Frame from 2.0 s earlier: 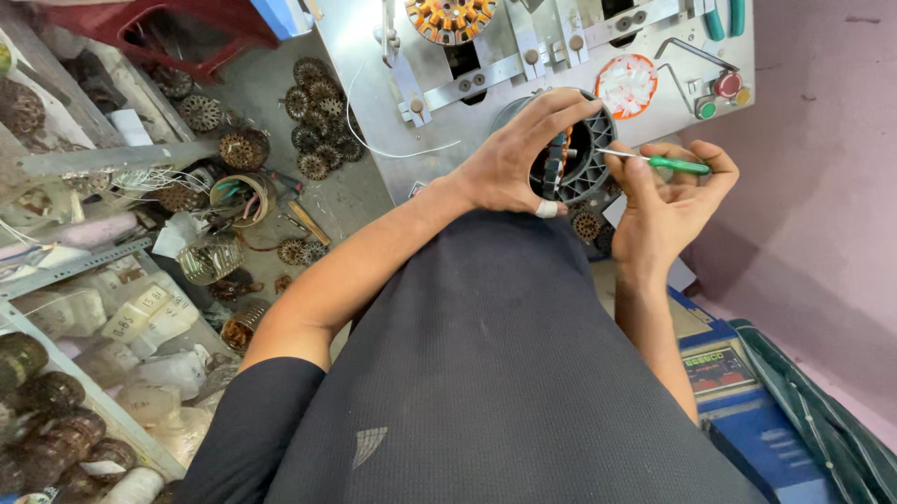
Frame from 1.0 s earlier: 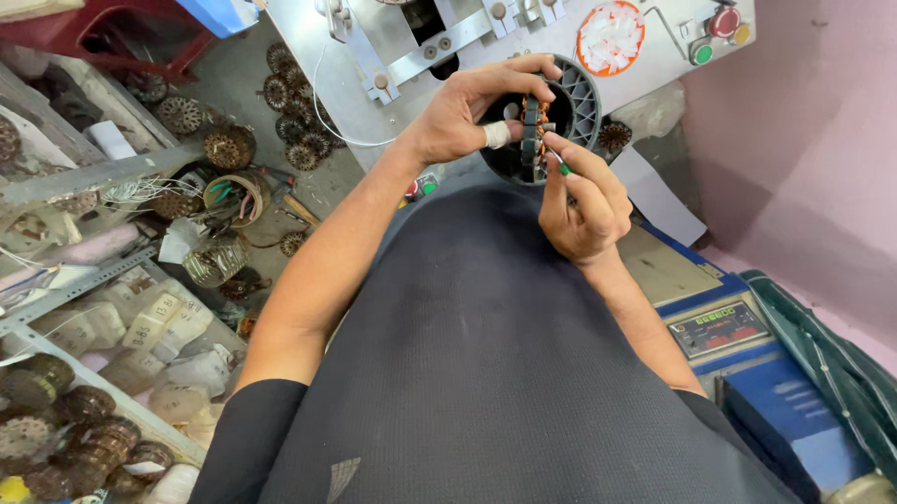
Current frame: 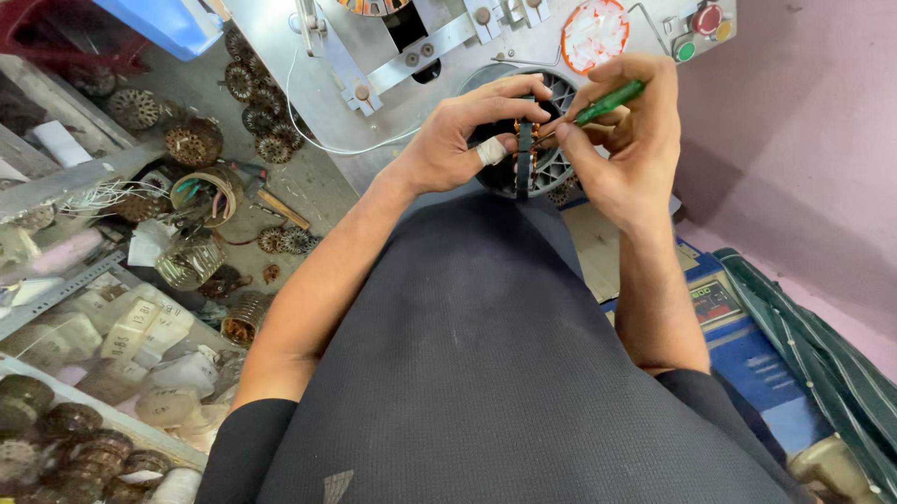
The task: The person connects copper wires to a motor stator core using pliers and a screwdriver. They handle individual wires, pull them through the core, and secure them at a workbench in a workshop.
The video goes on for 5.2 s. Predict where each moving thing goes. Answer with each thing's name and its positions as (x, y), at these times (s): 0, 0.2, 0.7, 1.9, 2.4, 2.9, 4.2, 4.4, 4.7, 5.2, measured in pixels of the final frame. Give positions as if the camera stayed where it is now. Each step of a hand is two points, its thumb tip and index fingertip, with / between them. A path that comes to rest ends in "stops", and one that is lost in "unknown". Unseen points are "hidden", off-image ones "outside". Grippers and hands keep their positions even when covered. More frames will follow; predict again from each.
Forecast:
copper-wound stator core: (526, 154) (527, 156) (519, 143) (531, 132) (531, 130) (524, 161) (528, 162) (525, 165) (527, 164) (526, 151)
green-handled screwdriver: (589, 112) (571, 153) (634, 51) (608, 209) (588, 191) (576, 188) (592, 138) (593, 130) (587, 131) (625, 129)
small white insulation piece: hidden hidden hidden (547, 184) (546, 166) (539, 158) hidden hidden hidden hidden
left hand: (511, 147)/(540, 115) (508, 145)/(540, 115) (496, 141)/(534, 88) (527, 183)/(534, 175) (522, 172)/(521, 152) (503, 168)/(538, 122) (512, 167)/(539, 123) (512, 169)/(540, 127) (512, 168)/(538, 128) (530, 213)/(543, 83)
right hand: (565, 126)/(608, 89) (551, 144)/(580, 121) (618, 44)/(621, 30) (560, 181)/(566, 174) (562, 165)/(567, 157) (543, 163)/(551, 158) (547, 163)/(549, 148) (545, 162)/(553, 145) (542, 161)/(553, 139) (637, 118)/(656, 104)

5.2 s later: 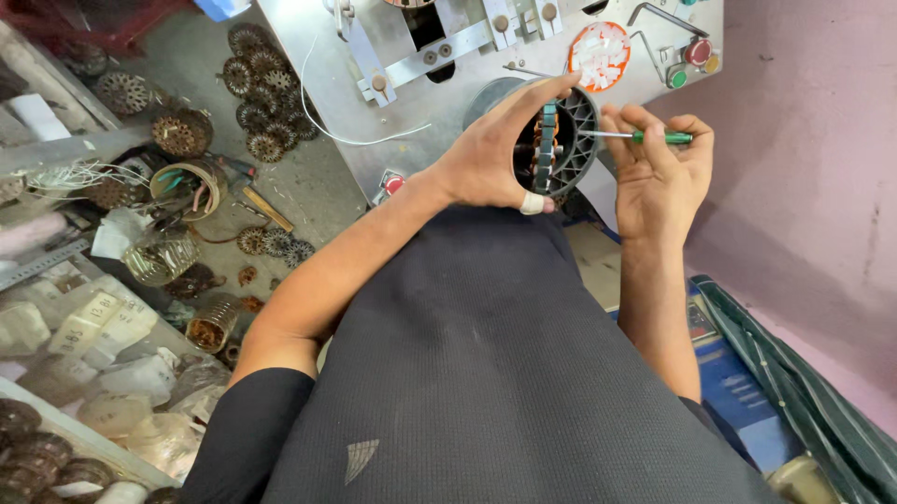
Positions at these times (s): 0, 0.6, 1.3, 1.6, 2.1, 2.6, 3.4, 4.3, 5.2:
copper-wound stator core: (547, 147) (539, 146) (540, 155) (537, 160) (535, 157) (536, 153) (557, 124) (545, 164) (542, 168)
green-handled screwdriver: (638, 136) (579, 186) (604, 159) (601, 143) (592, 196) (623, 75) (619, 203) (595, 213) (573, 200)
small white insulation piece: hidden hidden hidden hidden hidden hidden (574, 164) (556, 171) hidden
left hand: (544, 209)/(570, 82) (511, 156)/(559, 110) (516, 153)/(556, 125) (513, 152)/(553, 127) (512, 150)/(550, 123) (519, 142)/(554, 117) (567, 173)/(573, 156) (514, 174)/(555, 119) (524, 164)/(554, 141)
right hand: (650, 126)/(668, 115) (559, 181)/(603, 203) (584, 155)/(632, 169) (583, 143)/(626, 145) (571, 157)/(600, 171) (613, 74)/(616, 61) (579, 165)/(589, 160) (561, 178)/(570, 171) (554, 175)/(554, 165)

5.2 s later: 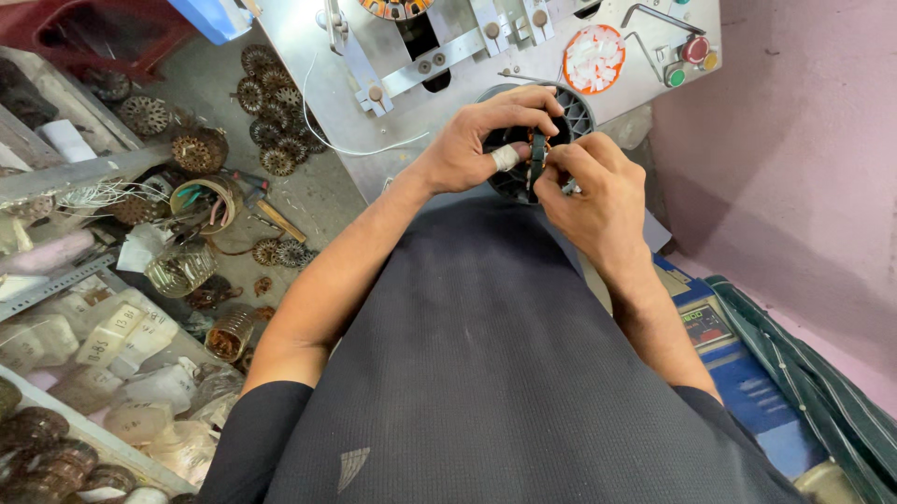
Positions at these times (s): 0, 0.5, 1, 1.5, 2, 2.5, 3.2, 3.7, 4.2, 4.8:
green-handled screwdriver: (570, 188) (587, 173) (602, 159) (637, 144) (599, 178) (580, 164) (595, 124) (681, 93) (666, 129) (644, 181)
left hand: (521, 155)/(549, 131) (525, 163)/(551, 123) (523, 166)/(549, 130) (535, 212)/(558, 93) (516, 169)/(553, 106) (513, 161)/(543, 125) (513, 145)/(549, 120) (519, 149)/(556, 114) (518, 148)/(559, 107) (578, 149)/(580, 124)
right hand: (550, 164)/(550, 154) (551, 162)/(555, 146) (555, 161)/(565, 150) (659, 133)/(679, 120) (573, 173)/(632, 176) (564, 157)/(589, 162) (573, 134)/(614, 118) (688, 61)/(692, 55) (605, 51)/(608, 38) (608, 132)/(615, 127)

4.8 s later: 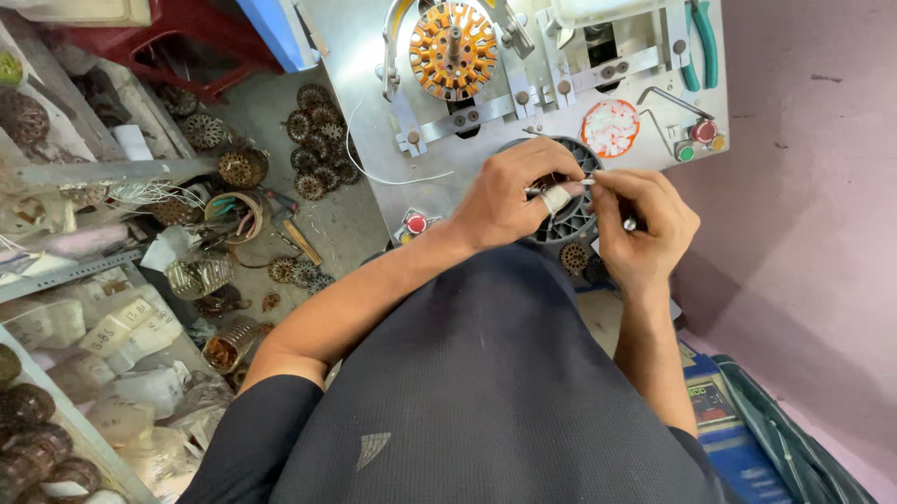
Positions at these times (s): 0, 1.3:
copper-wound stator core: (544, 185) (545, 208)
green-handled screwdriver: (629, 224) (603, 255)
small white insulation piece: (587, 182) (568, 215)
left hand: (574, 189)/(577, 168) (522, 214)/(567, 179)
right hand: (602, 180)/(607, 176) (570, 220)/(580, 215)

